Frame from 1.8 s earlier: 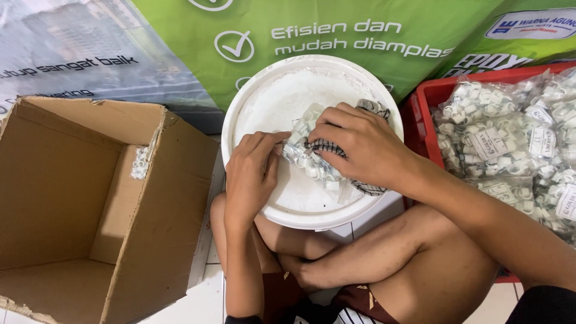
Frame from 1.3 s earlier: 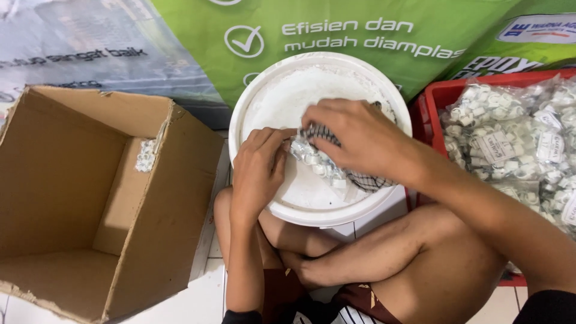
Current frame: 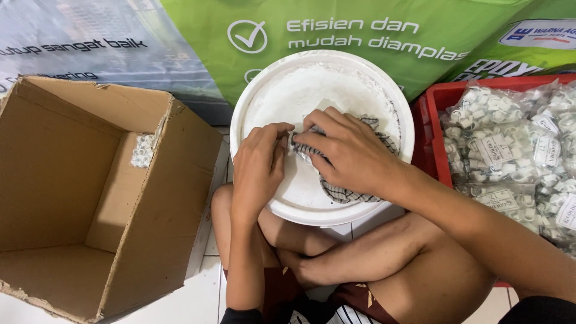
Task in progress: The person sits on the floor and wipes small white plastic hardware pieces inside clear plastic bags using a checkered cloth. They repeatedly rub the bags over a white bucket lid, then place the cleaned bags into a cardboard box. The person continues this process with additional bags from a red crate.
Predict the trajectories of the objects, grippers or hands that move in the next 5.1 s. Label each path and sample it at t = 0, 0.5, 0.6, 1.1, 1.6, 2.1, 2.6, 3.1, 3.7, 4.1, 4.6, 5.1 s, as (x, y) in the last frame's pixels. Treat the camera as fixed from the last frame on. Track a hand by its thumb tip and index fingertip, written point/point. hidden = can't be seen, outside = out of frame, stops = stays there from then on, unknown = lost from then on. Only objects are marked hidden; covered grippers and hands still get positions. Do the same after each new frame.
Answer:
checkered cloth: (347, 171) (359, 162) (360, 161) (360, 159) (369, 170) (372, 171) (378, 172) (386, 173) (383, 171) (383, 169) (387, 167) (388, 169)
clear bag of white clips: (311, 148) (321, 153) (321, 152) (320, 152) (320, 154) (322, 155) (323, 154) (323, 150) (325, 151) stops
right hand: (314, 152)/(302, 145) (334, 132)/(323, 123) (334, 131)/(321, 125) (336, 125)/(325, 118) (336, 147)/(319, 146) (338, 148)/(322, 147) (339, 155)/(321, 155) (344, 157)/(327, 157) (347, 147)/(331, 142) (351, 144)/(337, 134) (352, 136)/(338, 126) (348, 139)/(336, 132)

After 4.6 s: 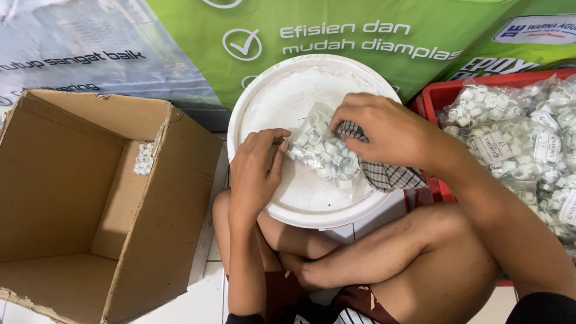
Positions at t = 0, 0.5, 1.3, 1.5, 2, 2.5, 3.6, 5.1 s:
checkered cloth: (383, 167) (383, 169) (387, 178) (388, 179) (390, 185) (396, 184) (406, 181) (408, 175)
right hand: (346, 138)/(332, 128) (342, 141)/(330, 134) (345, 155)/(327, 149) (347, 154)/(328, 150) (343, 173)/(325, 172) (350, 167)/(334, 167) (360, 165)/(343, 162) (363, 150)/(359, 151)

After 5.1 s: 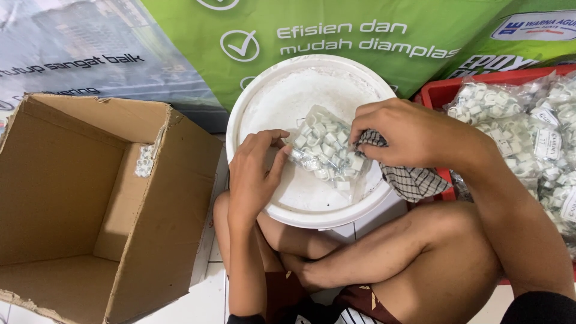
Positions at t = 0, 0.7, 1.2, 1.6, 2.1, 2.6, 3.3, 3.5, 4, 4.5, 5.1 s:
checkered cloth: (407, 175) (386, 153) (383, 157) (380, 168) (377, 179) (387, 135) (362, 124) stops
clear bag of white clips: (326, 150) (327, 150) (325, 151) (323, 155) (319, 157) (330, 149) (254, 176) (242, 173) (168, 140) (74, 144) (101, 153)
left hand: (288, 146)/(287, 136) (288, 146)/(288, 136) (288, 146)/(288, 137) (287, 146)/(287, 137) (288, 145)/(288, 137) (308, 156)/(292, 147) (257, 136)/(258, 141) (242, 126)/(250, 128) (171, 94)/(201, 84) (50, 121)/(80, 126) (63, 143)/(88, 143)
right hand: (361, 150)/(357, 151) (342, 122)/(332, 119) (339, 130)/(326, 125) (338, 145)/(323, 138) (330, 157)/(314, 150) (348, 93)/(351, 71) (281, 147)/(278, 94) (262, 123)/(286, 72) (198, 62)/(227, 55) (86, 89)/(108, 95) (100, 132)/(112, 137)

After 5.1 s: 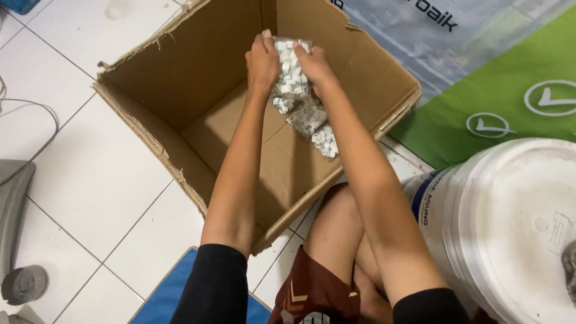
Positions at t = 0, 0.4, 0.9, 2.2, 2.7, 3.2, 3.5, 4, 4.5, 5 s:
clear bag of white clips: (291, 68) (279, 83) (274, 75) (269, 90) (264, 93) (265, 90) (267, 93) (271, 95) stops
left hand: (267, 31)/(275, 44) (265, 45)/(266, 53) (264, 46)/(259, 61) (273, 92)/(256, 80) (268, 96)/(259, 79) (264, 80)/(254, 70) (260, 80)/(250, 67) (394, 81)/(386, 76) (541, 196)/(556, 181) outside
right hand: (296, 44)/(298, 56) (280, 62)/(289, 70) (274, 84)/(284, 69) (250, 116)/(243, 99) (402, 274)/(391, 266) (364, 227)/(355, 220) (276, 113)/(274, 87) (379, 117)/(396, 80) (552, 238)/(572, 206) outside

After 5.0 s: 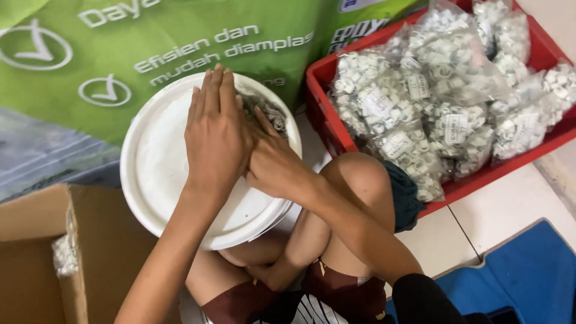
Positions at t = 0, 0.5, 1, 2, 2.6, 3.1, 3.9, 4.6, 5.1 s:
checkered cloth: (265, 115) (265, 115) (265, 115) (265, 115) (253, 143) (237, 141) (238, 144) (249, 146) (248, 147)
clear bag of white clips: (360, 69) (360, 69) (355, 67) (375, 57) (215, 151) (216, 155) (214, 158) stops
left hand: (238, 101)/(229, 73) (370, 60)/(371, 47) (387, 67)/(377, 71) outside/(365, 1) (179, 114)/(183, 134) (186, 157)/(170, 135) (198, 169)/(173, 136) (183, 158)/(171, 137) (181, 157)/(171, 137)
right hand: (242, 159)/(220, 124) (395, 70)/(393, 52) (385, 77)/(391, 80) outside (226, 121)/(226, 92) (210, 107)/(191, 106) (200, 132)/(189, 125) (207, 133)/(199, 127) (205, 140)/(190, 131)

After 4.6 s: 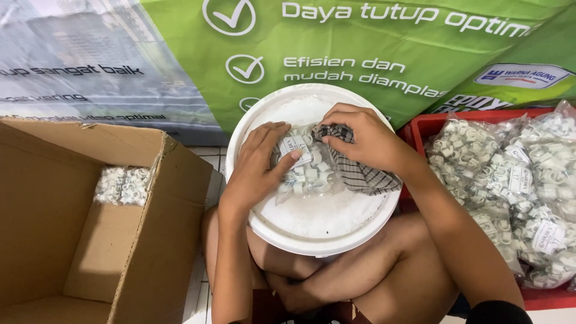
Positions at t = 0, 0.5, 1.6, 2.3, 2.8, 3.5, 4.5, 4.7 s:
checkered cloth: (358, 167) (361, 168) (364, 181) (366, 189) (370, 192) (378, 198) (358, 175) (356, 180)
left hand: (299, 153)/(290, 128) (299, 151)/(290, 129) (296, 147)/(289, 129) (294, 146)/(288, 128) (295, 146)/(288, 128) (295, 147)/(287, 129) (288, 151)/(284, 132) (287, 151)/(285, 132)
right hand: (326, 139)/(319, 131) (324, 145)/(314, 132) (325, 160)/(317, 155) (325, 173)/(314, 170) (329, 177)/(316, 177) (332, 197)/(322, 196) (321, 150)/(313, 142) (319, 157)/(307, 146)

